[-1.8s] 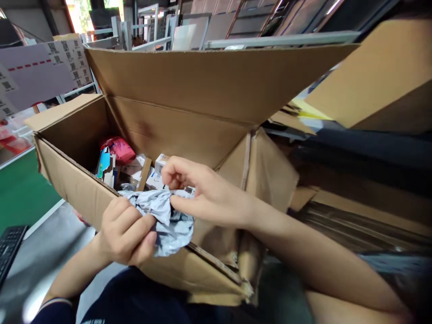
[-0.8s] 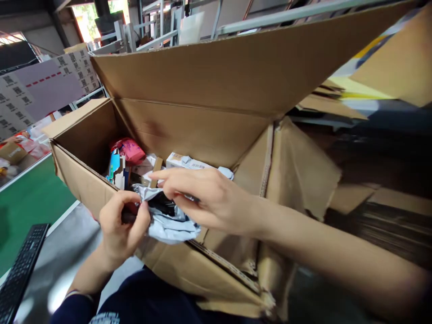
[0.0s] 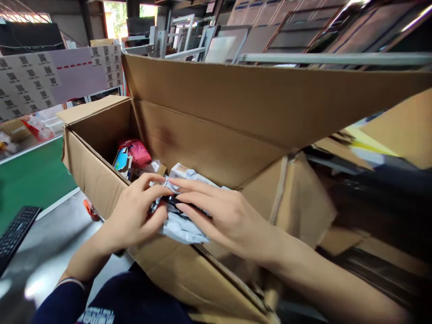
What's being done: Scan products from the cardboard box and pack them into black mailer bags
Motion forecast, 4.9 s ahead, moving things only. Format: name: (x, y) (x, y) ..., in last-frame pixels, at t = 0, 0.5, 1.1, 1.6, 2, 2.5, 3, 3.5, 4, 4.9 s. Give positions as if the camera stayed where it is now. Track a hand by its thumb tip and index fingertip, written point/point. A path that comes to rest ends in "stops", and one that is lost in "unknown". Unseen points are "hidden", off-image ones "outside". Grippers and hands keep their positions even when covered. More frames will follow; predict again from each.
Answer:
gray plastic mailer bag: (177, 216) (171, 201) (169, 198) (165, 202) (159, 204) (163, 204) (177, 187) (172, 167) (165, 162) (159, 160)
black smartphone: (177, 203) (170, 186) (165, 179) (163, 186) (157, 187) (164, 185) (196, 176) (203, 155) (204, 153) (227, 147)
left hand: (165, 203)/(175, 197) (160, 187)/(160, 184) (150, 179)/(149, 178) (141, 182)/(143, 179) (134, 181)/(137, 179) (154, 190)/(144, 169) (174, 181)/(151, 148) (161, 174)/(167, 138) (153, 176)/(157, 148) (144, 169)/(149, 146)
right hand: (183, 203)/(168, 203) (187, 194)/(170, 184) (185, 185)/(174, 179) (187, 187)/(178, 189) (188, 205)/(174, 198) (170, 184)/(169, 185) (200, 176)/(200, 181) (198, 155)/(200, 157) (209, 144)/(211, 152) (255, 130)/(250, 148)

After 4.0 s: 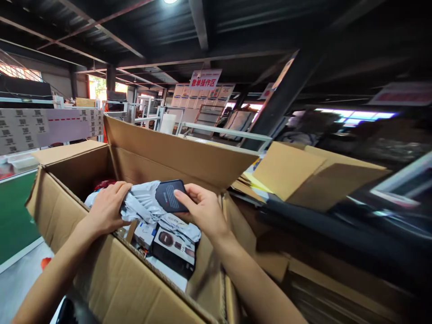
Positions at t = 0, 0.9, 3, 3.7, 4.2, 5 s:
gray plastic mailer bag: (140, 202) (136, 201) (126, 217) (129, 218) (134, 212) (128, 214)
black smartphone: (169, 196) (182, 193) (164, 235) (165, 199) (168, 198) (163, 202)
left hand: (130, 217)/(134, 190) (123, 210)/(128, 188) (120, 216)/(118, 222) (129, 233)/(126, 229) (140, 232)/(144, 210) (128, 220)/(130, 228)
right hand: (171, 190)/(174, 195) (194, 183)/(195, 193) (182, 228)/(181, 229) (176, 185)/(175, 186) (179, 185)/(180, 185) (174, 187)/(175, 188)

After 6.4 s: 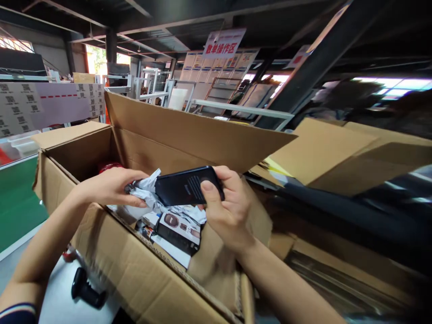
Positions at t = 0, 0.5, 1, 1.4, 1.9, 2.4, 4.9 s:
gray plastic mailer bag: (140, 198) (148, 213) (161, 226) (152, 209) (187, 236) (188, 247) (196, 240)
black smartphone: (189, 187) (182, 193) (179, 197) (154, 168) (168, 179) (181, 201) (187, 184)
left hand: (148, 208)/(152, 189) (165, 191)/(147, 207) (170, 207)/(170, 191) (149, 180)/(143, 161) (152, 197)/(140, 189) (155, 226)/(153, 205) (184, 201)/(177, 176)
right hand: (201, 179)/(198, 174) (186, 179)/(179, 170) (184, 175)/(180, 159) (169, 194)/(170, 190) (204, 192)/(198, 199) unknown

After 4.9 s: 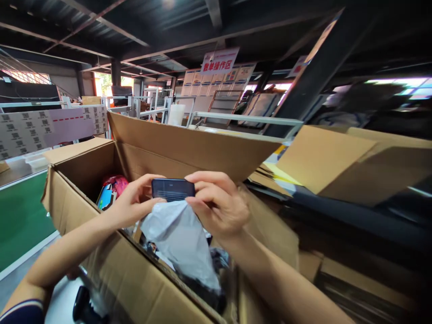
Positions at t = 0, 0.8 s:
gray plastic mailer bag: (181, 241) (116, 233)
black smartphone: (173, 191) (68, 234)
left hand: (170, 206)/(166, 184) (67, 231)/(77, 224)
right hand: (184, 193)/(191, 197) (126, 245)/(105, 210)

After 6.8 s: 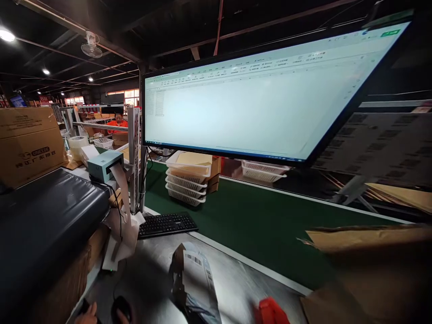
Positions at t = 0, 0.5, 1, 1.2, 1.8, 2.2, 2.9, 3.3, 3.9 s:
gray plastic mailer bag: (194, 283) (194, 283) (194, 283) (194, 283) (185, 276) (181, 272) (188, 272) (192, 274) (192, 274)
black handheld barcode scanner: hidden hidden hidden hidden outside (200, 286) (217, 292) (233, 301) (231, 305)

